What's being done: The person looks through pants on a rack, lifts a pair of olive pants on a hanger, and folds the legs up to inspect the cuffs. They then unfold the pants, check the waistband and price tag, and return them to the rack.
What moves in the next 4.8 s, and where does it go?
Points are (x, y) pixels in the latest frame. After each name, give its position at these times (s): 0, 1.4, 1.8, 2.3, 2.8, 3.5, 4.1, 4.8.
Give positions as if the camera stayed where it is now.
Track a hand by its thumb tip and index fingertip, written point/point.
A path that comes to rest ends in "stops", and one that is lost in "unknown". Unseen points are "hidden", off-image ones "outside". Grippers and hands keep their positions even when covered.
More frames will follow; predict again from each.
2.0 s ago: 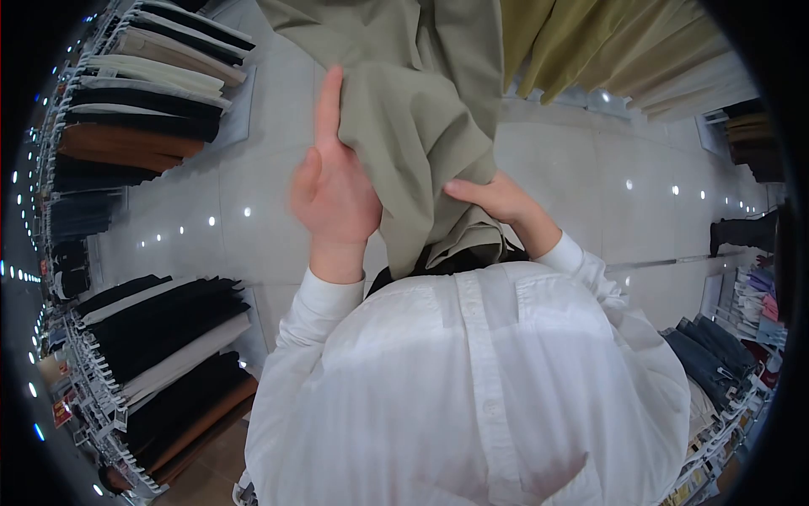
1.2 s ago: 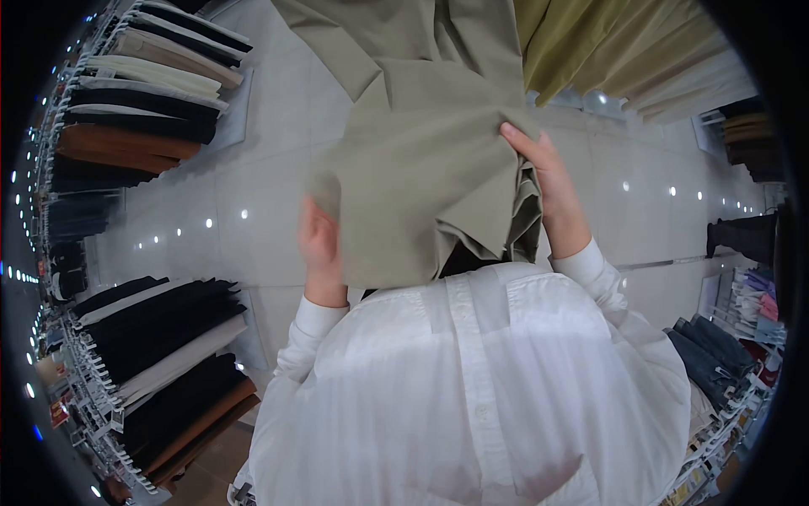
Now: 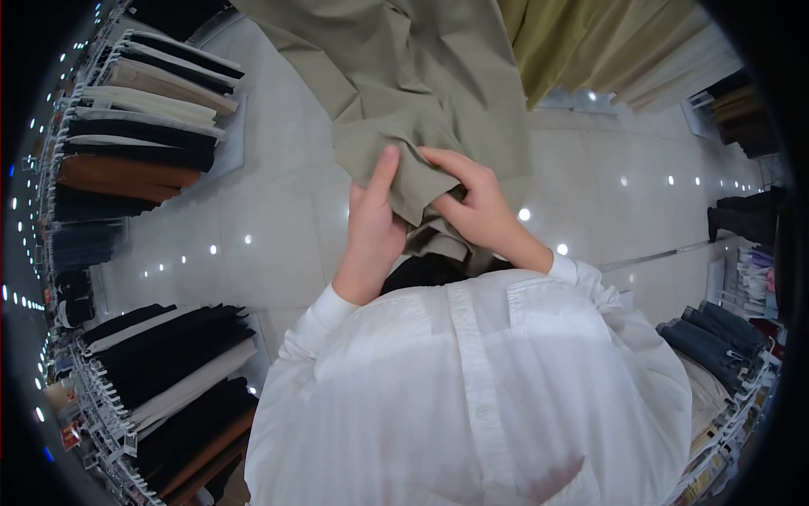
olive pants on a white clip hanger: (417, 95) (397, 79) (401, 81) (401, 68) (409, 65) (442, 59) (505, 52) (506, 48)
left hand: (386, 152)/(390, 138) (417, 189)/(431, 183) (334, 149)/(361, 145) (301, 183)/(332, 158) (274, 197)/(297, 176) (359, 199)/(336, 195) (398, 149)/(397, 166) (444, 122)/(428, 85)
right hand: (428, 193)/(424, 147) (436, 156)/(432, 174) (457, 185)/(447, 184) (476, 152)/(468, 156) (520, 126)/(507, 145) (585, 118)/(554, 122) (627, 167)/(605, 131) (620, 135)/(619, 118)

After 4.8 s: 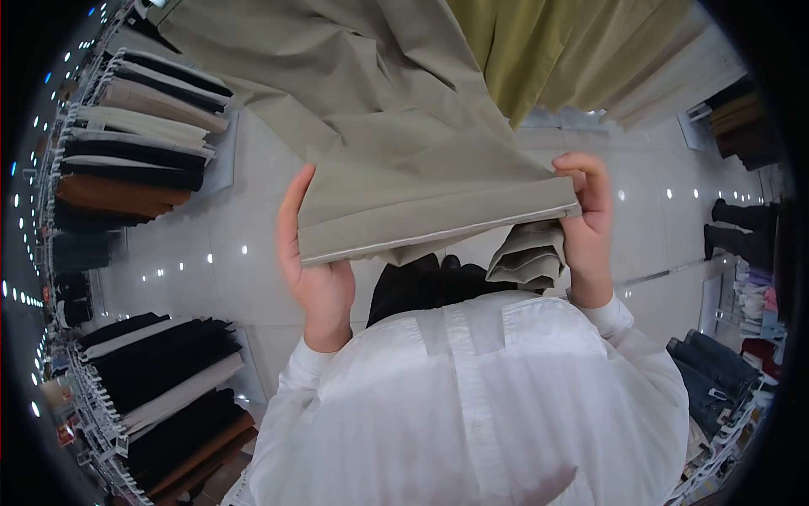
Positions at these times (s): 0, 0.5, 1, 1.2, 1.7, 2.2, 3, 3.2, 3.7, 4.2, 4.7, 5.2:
olive pants on a white clip hanger: (386, 114) (361, 113) (385, 100) (384, 102) (405, 108) (423, 104) (383, 123) (379, 134) (386, 136) (414, 128) (418, 143) (406, 145)
left hand: (315, 215)/(307, 172) (340, 208)/(288, 158) (324, 183)/(348, 165) (325, 188)/(349, 162) (335, 202)/(333, 175) (341, 206)/(374, 184) (317, 216)/(356, 189) (317, 221)/(353, 200) (312, 230)/(335, 201) (354, 236)/(328, 202) (349, 261)/(360, 230) (360, 253)/(355, 230)
right hand: (550, 197)/(550, 176) (569, 164)/(555, 127) (536, 167)/(524, 145) (531, 171)/(521, 154) (535, 178)/(546, 161) (539, 174)/(530, 146) (496, 204)/(487, 165) (494, 209)/(487, 162) (517, 190)/(507, 148) (533, 192)/(523, 151) (532, 208)/(510, 194) (504, 190)/(495, 171)

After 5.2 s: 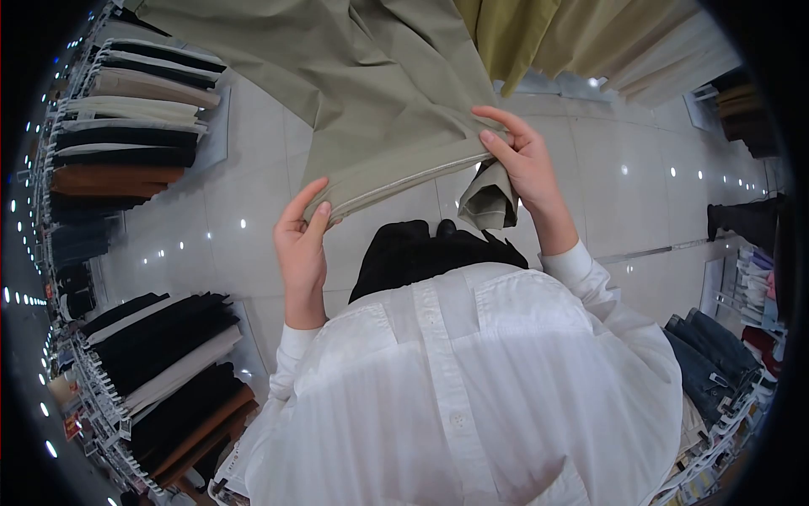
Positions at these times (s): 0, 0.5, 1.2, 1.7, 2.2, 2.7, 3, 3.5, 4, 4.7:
olive pants on a white clip hanger: (373, 89) (378, 88) (360, 81) (363, 92) (359, 95) (371, 91) (357, 86) (334, 73) (296, 51) (277, 21)
left hand: (328, 203)/(324, 180) (318, 194)/(290, 171) (387, 182)/(388, 134) (307, 219)/(323, 185) (256, 222)/(261, 205) (363, 187)/(362, 172) (375, 183)/(375, 170) (236, 142)/(250, 150) (197, 134)/(213, 131) (240, 102)/(228, 75)
right hand: (482, 133)/(473, 114) (484, 172)/(449, 146) (415, 173)/(394, 151) (458, 141)/(449, 126) (497, 125)/(471, 120) (454, 173)/(440, 121) (399, 190)/(384, 170) (414, 160)/(413, 157) (404, 96)/(400, 96) (378, 52)/(380, 40)

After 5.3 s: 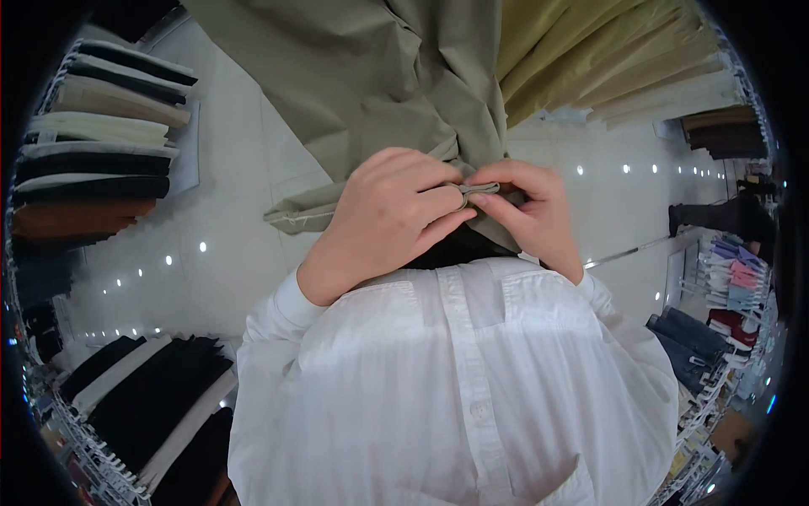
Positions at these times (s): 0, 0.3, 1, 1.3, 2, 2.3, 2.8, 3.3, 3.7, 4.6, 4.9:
olive pants on a white clip hanger: (392, 89) (390, 83) (443, 41) (477, 31) (453, 41) (454, 41) (461, 51) (418, 86) (386, 94) (387, 99) (383, 93)
left hand: (459, 215)/(447, 200) (393, 202)/(379, 195) (406, 129)/(390, 109) (508, 119)/(502, 101) (350, 100)/(367, 100) (346, 105)/(367, 101) (377, 198)/(377, 184) (349, 225)/(343, 194) (318, 231)/(302, 183) (315, 227)/(320, 189) (294, 226)/(290, 184)
right hand: (477, 195)/(475, 180) (530, 130)/(521, 120) (570, 87)/(559, 76) (565, 116)/(548, 71) (544, 128)/(539, 132) (553, 128)/(544, 128) (549, 140)/(542, 130) (497, 156)/(488, 154) (483, 132)/(469, 135) (437, 200)/(435, 191) (443, 175)/(455, 171)

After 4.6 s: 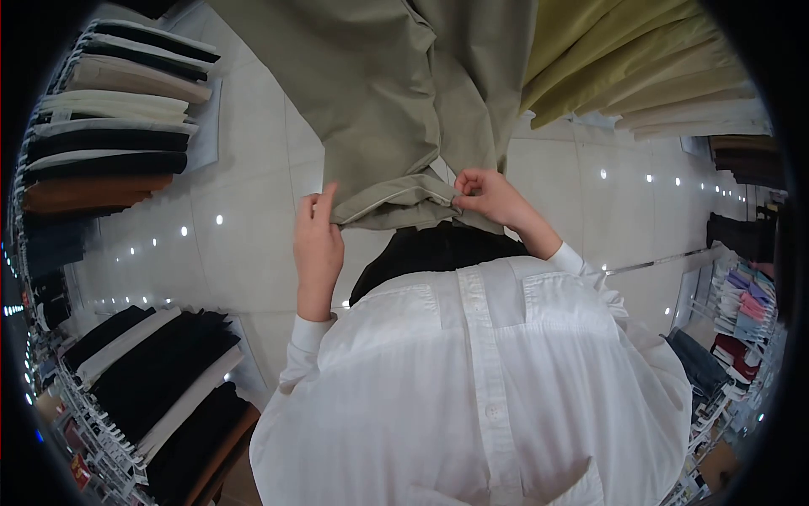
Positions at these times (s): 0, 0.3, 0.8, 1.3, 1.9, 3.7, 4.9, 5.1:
olive pants on a white clip hanger: (411, 95) (407, 90) (395, 79) (392, 67) (413, 34) outside (367, 180) (414, 185)
left hand: (328, 224)/(335, 186) (306, 224)/(304, 181) (276, 200)/(281, 162) (271, 155)/(297, 100) (268, 169)/(315, 117) unknown
right hand: (456, 204)/(455, 194) (464, 180)/(477, 177) (484, 170)/(475, 140) (466, 212)/(440, 185) (419, 209)/(397, 154) unknown

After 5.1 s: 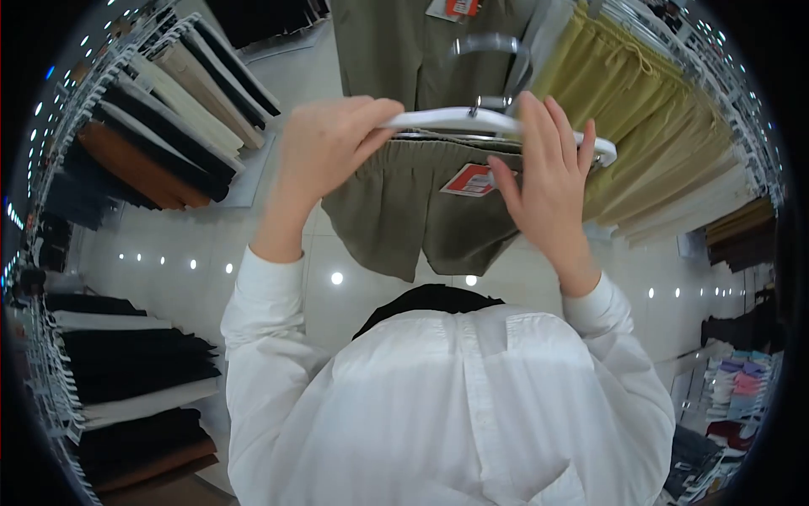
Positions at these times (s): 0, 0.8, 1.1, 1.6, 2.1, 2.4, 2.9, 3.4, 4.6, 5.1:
olive pants on a white clip hanger: (423, 202) (498, 189) (496, 179) (492, 170) (479, 163) (479, 171) (478, 175) (485, 181) (484, 167) (453, 169)
left hand: (387, 123)/(388, 113) (498, 142)/(509, 112) (504, 160)/(512, 132) (472, 136)/(450, 121) (462, 159)/(472, 141) (462, 165)/(485, 144) (497, 171)/(492, 147) (496, 176)/(489, 147) (474, 148)/(481, 132) (436, 140)/(437, 125)
right hand: (507, 149)/(528, 103) (554, 104)/(566, 103) (548, 111)/(558, 111) (530, 112)/(541, 112) (545, 113)/(546, 118) (537, 127)/(534, 132) (538, 134)/(536, 138) (531, 146)/(538, 132) (528, 187)/(530, 170) (527, 179)/(520, 141)

